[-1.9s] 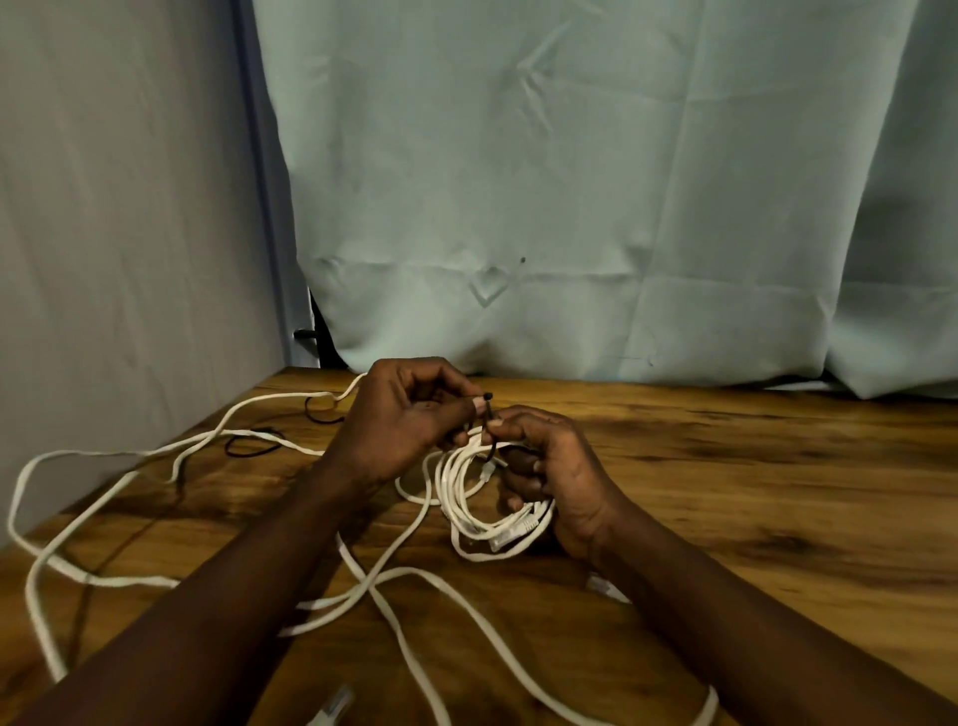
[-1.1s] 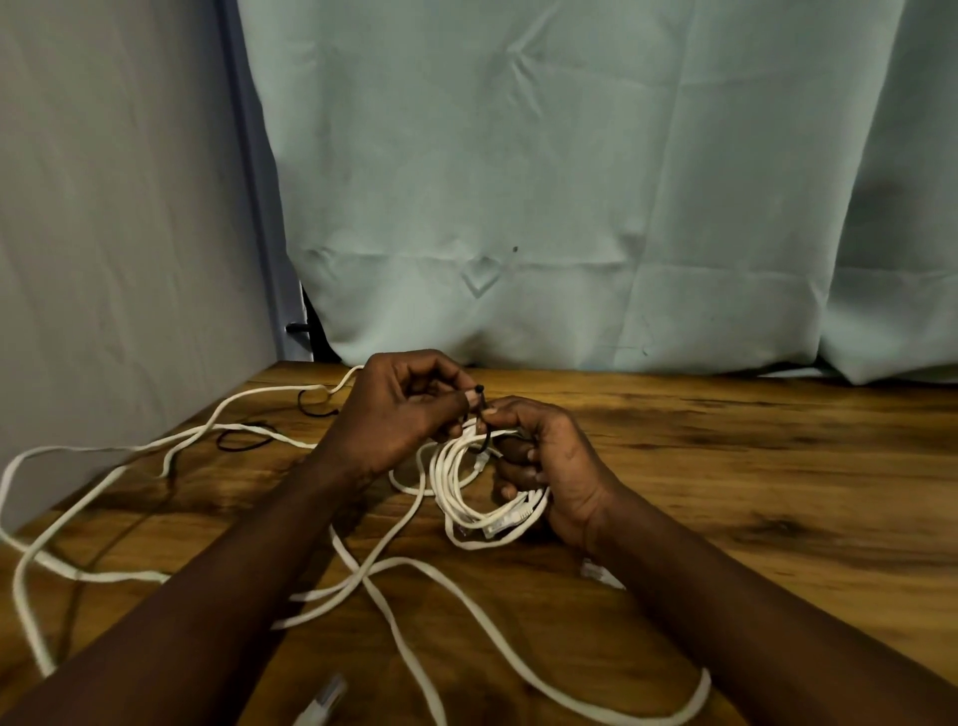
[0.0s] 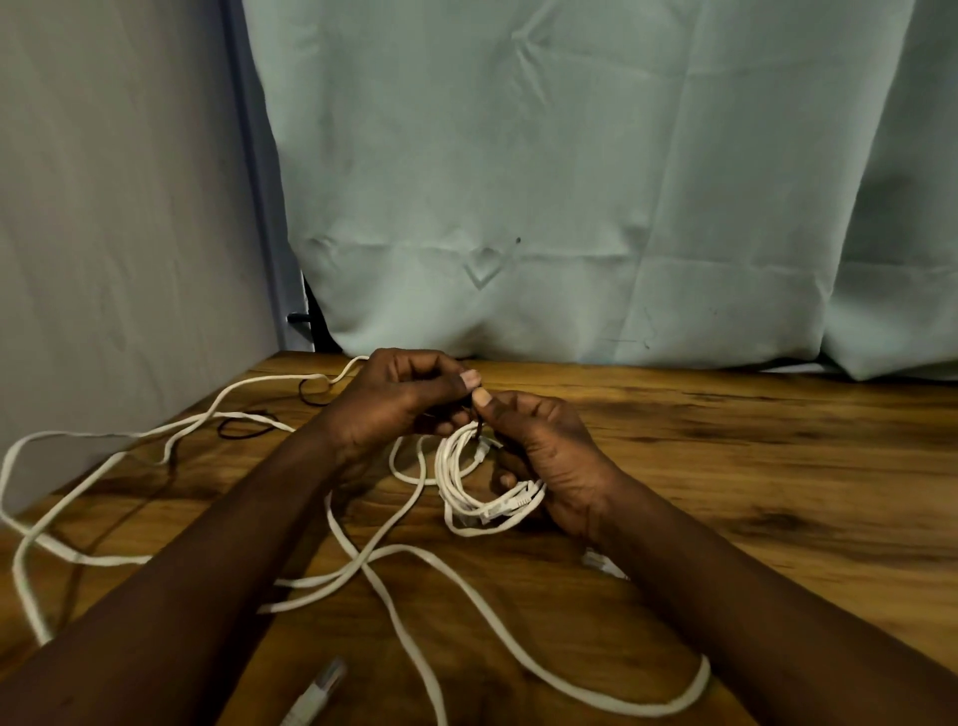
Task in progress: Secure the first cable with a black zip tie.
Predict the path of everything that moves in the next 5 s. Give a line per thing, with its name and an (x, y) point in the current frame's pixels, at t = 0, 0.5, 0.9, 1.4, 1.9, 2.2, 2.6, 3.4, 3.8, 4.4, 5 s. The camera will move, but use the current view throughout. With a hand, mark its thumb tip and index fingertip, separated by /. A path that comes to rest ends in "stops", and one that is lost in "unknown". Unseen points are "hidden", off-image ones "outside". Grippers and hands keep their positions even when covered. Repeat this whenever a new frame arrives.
white network cable: (473, 488) (467, 480) (471, 475) (479, 472) (479, 483) (478, 488) (466, 492) (478, 475) (459, 465) (486, 450) (497, 446)
black zip tie: (477, 419) (470, 397) (474, 390) (485, 419) (455, 390) (449, 386) (442, 398) (458, 366) (451, 380) (489, 400) (501, 394)
left hand: (476, 380)/(478, 392) (450, 354)/(456, 364) (452, 351)/(452, 361) (475, 381)/(477, 386) (430, 342)/(432, 349) (427, 334)/(429, 344) (411, 325)/(407, 334) (457, 358)/(452, 371) (450, 357)/(443, 364) (480, 381)/(487, 428) (504, 426)/(491, 385)
right hand: (472, 395)/(466, 419) (482, 381)/(472, 390) (486, 388)/(479, 395) (482, 390)/(482, 393) (468, 410)/(468, 410) (459, 406)/(462, 412) (449, 418)/(455, 425) (471, 401)/(476, 403) (464, 411)/(465, 401) (494, 408)/(485, 388) (501, 409)/(499, 391)

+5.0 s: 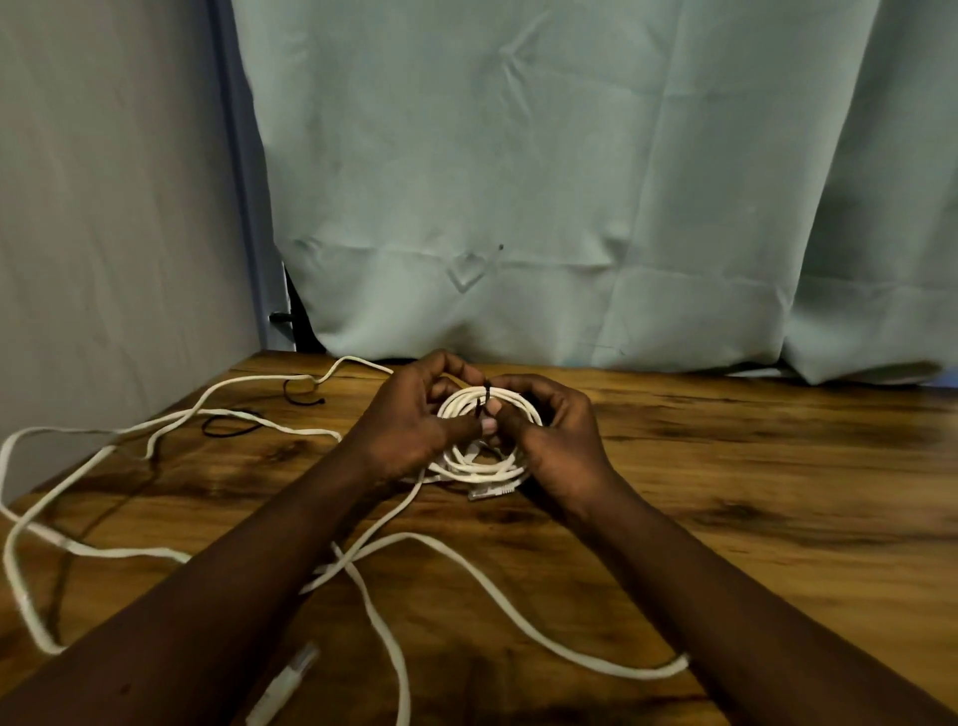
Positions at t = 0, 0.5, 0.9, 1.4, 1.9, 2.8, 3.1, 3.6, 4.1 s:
white network cable: (482, 443) (485, 445) (491, 438) (497, 440) (488, 453) (487, 462) (475, 466) (486, 446) (630, 428)
black zip tie: (486, 394) (472, 367) (493, 383) (498, 380) (493, 392) (472, 406) (465, 410) (496, 386) hidden
left hand: (490, 424)/(477, 385) (488, 383)/(483, 359) (478, 371)/(483, 358) (475, 373)/(486, 374) (482, 395)/(480, 388) (495, 399)/(499, 385) (476, 384)/(479, 388) (472, 369)/(480, 377) (514, 429)/(509, 429)
right hand: (487, 408)/(485, 391) (486, 405)/(496, 386) (486, 394)/(497, 375) (487, 395)/(500, 374) (485, 409)/(495, 383) (482, 414)/(509, 361) (471, 426)/(489, 391) (497, 409)/(495, 371) (643, 396)/(650, 407)

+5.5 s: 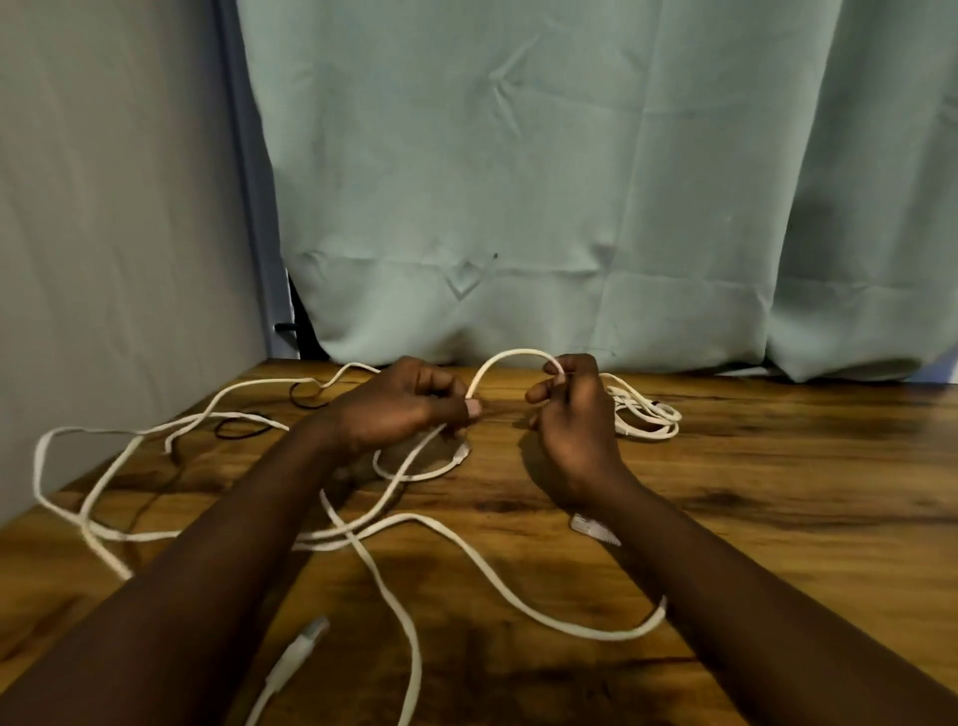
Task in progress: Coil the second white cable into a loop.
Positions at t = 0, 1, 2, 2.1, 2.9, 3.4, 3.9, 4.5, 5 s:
white network cable: (427, 439) (563, 413) (474, 366) (497, 362) (535, 357) (594, 387) (517, 393) (519, 411) (498, 435)
left hand: (484, 408)/(463, 426) (528, 441)/(562, 397) (497, 365)/(480, 354) (479, 354)/(462, 356) (470, 370)/(480, 362) (528, 443)/(573, 390) (526, 401)/(521, 388) (523, 365)/(530, 390) (509, 371)/(507, 396)
right hand: (557, 392)/(542, 365) (627, 321)/(608, 320) (529, 356)/(556, 399) (541, 357)/(577, 397) (601, 343)/(622, 372) (714, 334)/(705, 355) (538, 353)/(521, 405) (546, 346)/(537, 392) (516, 364)/(550, 400)

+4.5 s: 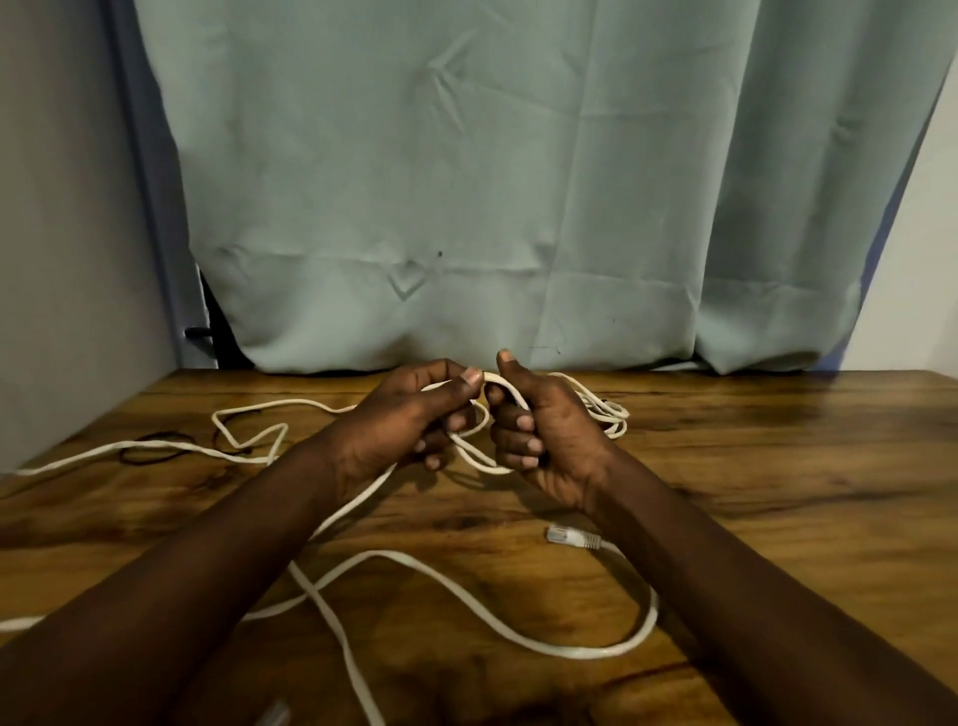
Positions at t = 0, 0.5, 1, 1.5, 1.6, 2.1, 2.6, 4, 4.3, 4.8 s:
white network cable: (479, 422) (457, 449) (522, 371) (543, 362) (534, 365) (515, 378) (544, 369) (459, 434) (451, 444) (446, 427)
left hand: (479, 371)/(487, 398) (466, 379)/(463, 405) (414, 368)/(427, 342) (463, 429)/(443, 410) (465, 445)/(434, 437) (490, 473)/(446, 466) (497, 460)/(463, 452) (464, 378)/(469, 404) (460, 390)/(463, 422) (448, 365)/(424, 402)
right hand: (502, 350)/(494, 399) (471, 370)/(509, 408) (565, 344)/(599, 380) (601, 348)/(618, 371) (601, 345)/(611, 366) (551, 343)/(545, 373) (592, 323)/(588, 351) (486, 352)/(488, 410) (469, 368)/(495, 416) (468, 369)/(455, 408)

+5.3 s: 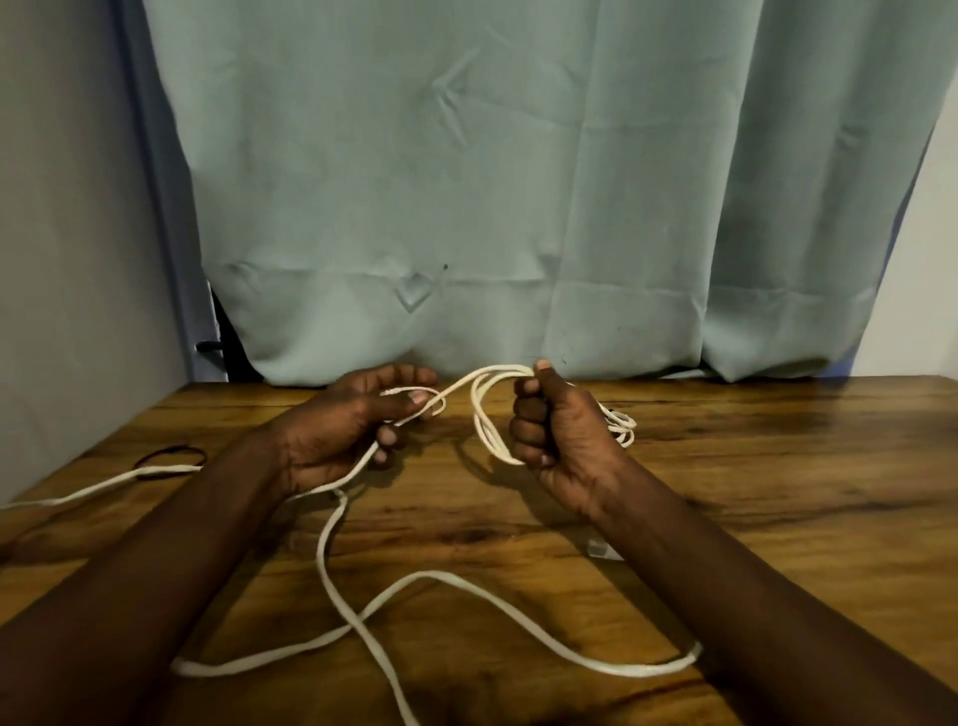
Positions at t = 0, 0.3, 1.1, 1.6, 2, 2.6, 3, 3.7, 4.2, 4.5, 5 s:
white network cable: (488, 407) (564, 383) (510, 378) (472, 467) (486, 442) (476, 445) (465, 449) (529, 384) (501, 408) (439, 386) (436, 422)
left hand: (427, 399)/(440, 384) (462, 417)/(479, 395) (512, 467)/(527, 475) (494, 434)/(475, 416) (486, 382)/(498, 417) (463, 396)/(481, 389) (464, 389)/(478, 393) (464, 435)/(500, 387) (474, 427)/(480, 426) (443, 392)/(413, 382) (385, 346)/(373, 361)
right hand: (534, 357)/(530, 384) (604, 377)/(622, 378) (485, 385)/(500, 357) (490, 375)/(501, 445) (521, 359)/(528, 426) (490, 390)/(503, 424) (489, 386)/(521, 422) (575, 355)/(584, 375) (543, 289)/(528, 329) (458, 349)/(459, 421) (462, 345)/(478, 404)

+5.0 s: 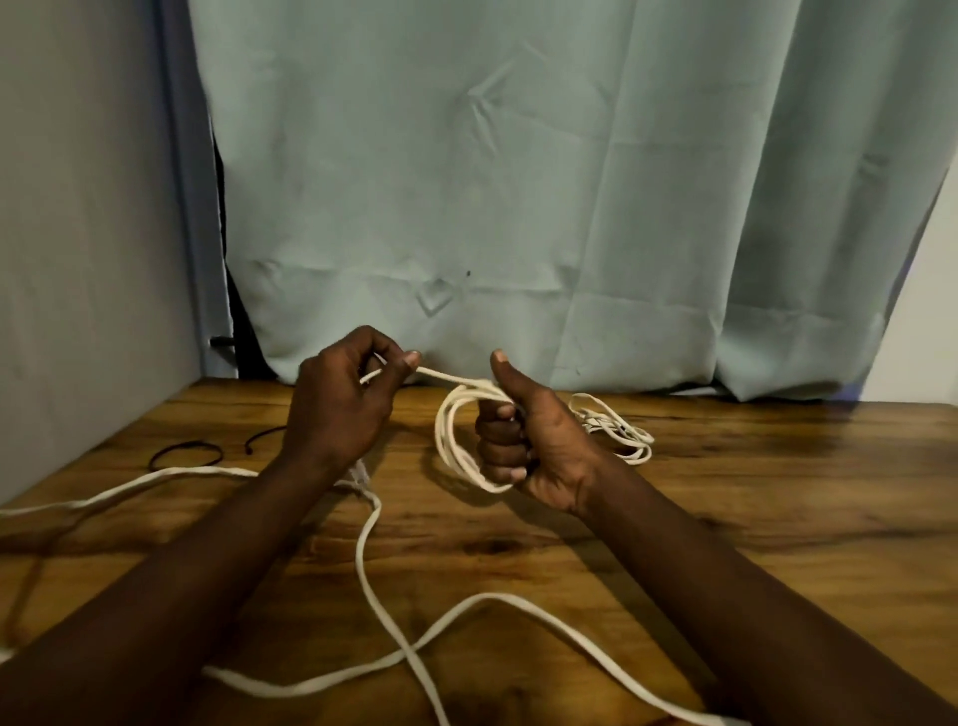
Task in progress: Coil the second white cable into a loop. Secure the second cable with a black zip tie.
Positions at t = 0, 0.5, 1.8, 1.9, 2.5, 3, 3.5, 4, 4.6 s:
white network cable: (464, 430) (497, 407) (510, 376) (521, 373) (492, 425) (423, 481) (430, 470) (434, 472) (442, 478)
black zip tie: (263, 433) (263, 433) (263, 433) (263, 433) (263, 433) (263, 433) (335, 415) hidden hidden
left hand: (415, 350)/(401, 365) (447, 376)/(443, 381) (538, 442)/(521, 440) (536, 435)/(523, 415) (479, 383)/(474, 391) (306, 427)/(306, 411) (317, 423)/(327, 420) (425, 423)/(435, 424) (453, 479)/(454, 471)
right hand: (493, 353)/(509, 413) (542, 354)/(534, 392) (523, 336)/(537, 379) (547, 335)/(541, 370) (534, 368)/(523, 409) (443, 421)/(466, 453) (457, 419)/(471, 448) (458, 417)/(472, 448) (459, 395)/(455, 424)

